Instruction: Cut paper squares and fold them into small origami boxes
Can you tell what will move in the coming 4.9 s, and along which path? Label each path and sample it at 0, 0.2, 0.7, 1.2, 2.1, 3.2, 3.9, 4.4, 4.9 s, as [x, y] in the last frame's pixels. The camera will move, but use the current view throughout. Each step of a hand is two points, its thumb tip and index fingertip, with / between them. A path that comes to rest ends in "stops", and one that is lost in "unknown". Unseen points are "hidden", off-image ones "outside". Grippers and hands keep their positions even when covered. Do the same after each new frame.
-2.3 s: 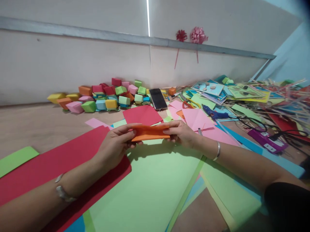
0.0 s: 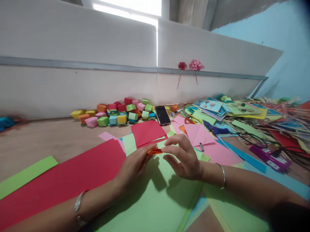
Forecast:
folded orange paper: [155, 151] [156, 153] [156, 153] [157, 157] [160, 158] [156, 171] [154, 176] [152, 186] [156, 174]
left hand: [151, 154]/[158, 147] [152, 156]/[159, 150] [151, 158]/[158, 155] [158, 164]/[161, 159] [157, 165]/[165, 163] [158, 162]/[157, 169] [157, 159]/[152, 171] [156, 156]/[152, 167] [158, 152]/[153, 158]
right hand: [167, 155]/[161, 153] [162, 155]/[162, 157] [161, 155]/[162, 149] [162, 157]/[164, 155] [160, 158]/[165, 158] [159, 160]/[155, 149] [157, 159]/[163, 161] [152, 168]/[159, 172] [157, 161]/[165, 169]

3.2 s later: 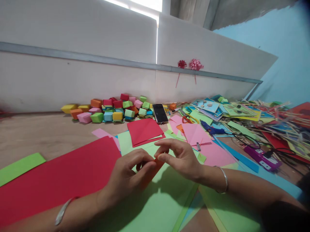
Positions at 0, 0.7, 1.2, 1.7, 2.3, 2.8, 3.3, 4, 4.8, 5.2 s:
folded orange paper: [153, 171] [151, 176] [148, 186] [153, 174] [155, 141] [149, 147] [155, 152] [158, 157] [158, 170] [154, 168]
left hand: [155, 161]/[154, 169] [153, 158]/[148, 170] [153, 155]/[148, 167] [155, 151]/[149, 157] [154, 161]/[147, 158] [155, 153]/[159, 151] [147, 160]/[158, 152] [153, 163]/[162, 159] [159, 168]/[158, 179] [156, 165]/[160, 170]
right hand: [156, 160]/[153, 148] [154, 159]/[160, 160] [148, 167]/[155, 172] [154, 160]/[161, 168] [168, 135]/[166, 138] [154, 166]/[156, 169] [162, 153]/[160, 149] [165, 149]/[169, 155] [155, 165]/[157, 165] [157, 158]/[157, 160]

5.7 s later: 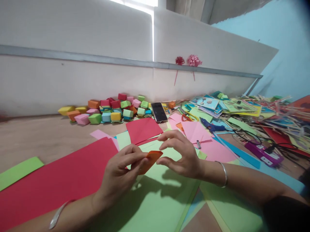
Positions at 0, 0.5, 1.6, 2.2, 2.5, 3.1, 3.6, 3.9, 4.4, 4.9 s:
folded orange paper: [148, 162] [155, 155] [156, 170] [151, 157] [151, 147] [155, 164] [155, 153] [154, 153] [157, 148] [153, 156]
left hand: [147, 157]/[152, 159] [144, 159]/[154, 156] [153, 156]/[147, 161] [147, 145]/[141, 152] [145, 142]/[139, 146] [148, 167]/[149, 170] [147, 151]/[145, 160] [148, 147]/[147, 157] [148, 153]/[151, 147] [145, 145]/[146, 144]
right hand: [156, 162]/[159, 152] [154, 165]/[155, 154] [152, 160]/[163, 168] [157, 156]/[161, 162] [159, 142]/[163, 147] [153, 166]/[156, 169] [161, 151]/[163, 159] [160, 148]/[164, 154] [158, 140]/[154, 143] [159, 151]/[154, 142]

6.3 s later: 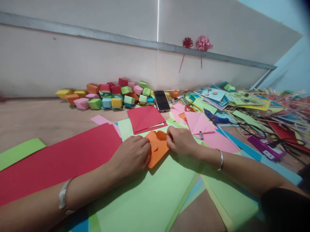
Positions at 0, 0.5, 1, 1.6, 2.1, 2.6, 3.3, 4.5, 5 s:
folded orange paper: [156, 148] [157, 147] [156, 147] [155, 144] [154, 145] [151, 153] [155, 148] [149, 148] [149, 148]
left hand: [150, 149]/[147, 154] [148, 149]/[150, 152] [147, 148]/[151, 152] [140, 151]/[150, 148] [144, 144]/[147, 150] unknown
right hand: [168, 137]/[167, 135] [171, 138]/[168, 141] [169, 140]/[169, 144] [169, 141]/[167, 145] [168, 142]/[169, 146] [170, 151]/[172, 156] [166, 153]/[169, 147] [181, 159]/[184, 168] [180, 159]/[182, 167]

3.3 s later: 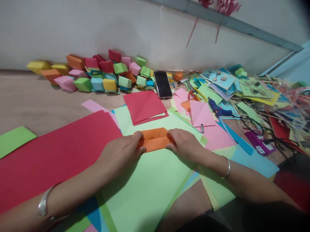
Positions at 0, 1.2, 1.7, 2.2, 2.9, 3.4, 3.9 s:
folded orange paper: [155, 140] [150, 141] [150, 140] [152, 140] [156, 161] [150, 165] [155, 151]
left hand: [142, 146]/[139, 143] [126, 148]/[124, 145] [153, 164]/[159, 151] [134, 154]/[125, 163] [140, 145]/[144, 152] [140, 144]/[151, 151] [148, 155]/[145, 158]
right hand: [166, 144]/[169, 139] [181, 152]/[182, 160] [180, 152]/[181, 159] [181, 153]/[181, 159] [174, 144]/[165, 147] [163, 159]/[164, 160] [163, 150]/[164, 146]

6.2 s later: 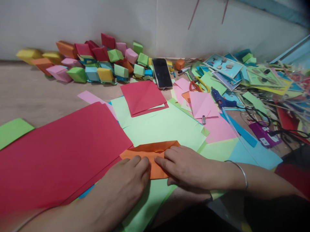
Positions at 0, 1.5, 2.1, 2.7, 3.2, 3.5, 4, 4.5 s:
folded orange paper: [153, 159] [157, 154] [158, 116] [135, 126] [147, 138] [145, 140] [141, 147] [149, 148]
left hand: [139, 179]/[146, 175] [146, 165]/[154, 166] [159, 157]/[156, 154] [143, 131]/[140, 121] [143, 144]/[148, 121] [145, 127]/[143, 120] [142, 121]/[140, 119] [148, 132]/[148, 125]
right hand: [165, 180]/[158, 163] [162, 181]/[168, 159] [168, 127]/[172, 131] [139, 144]/[142, 135] [153, 127]/[153, 124] [154, 129]/[154, 129] [150, 133]/[147, 136] [152, 130]/[153, 132]

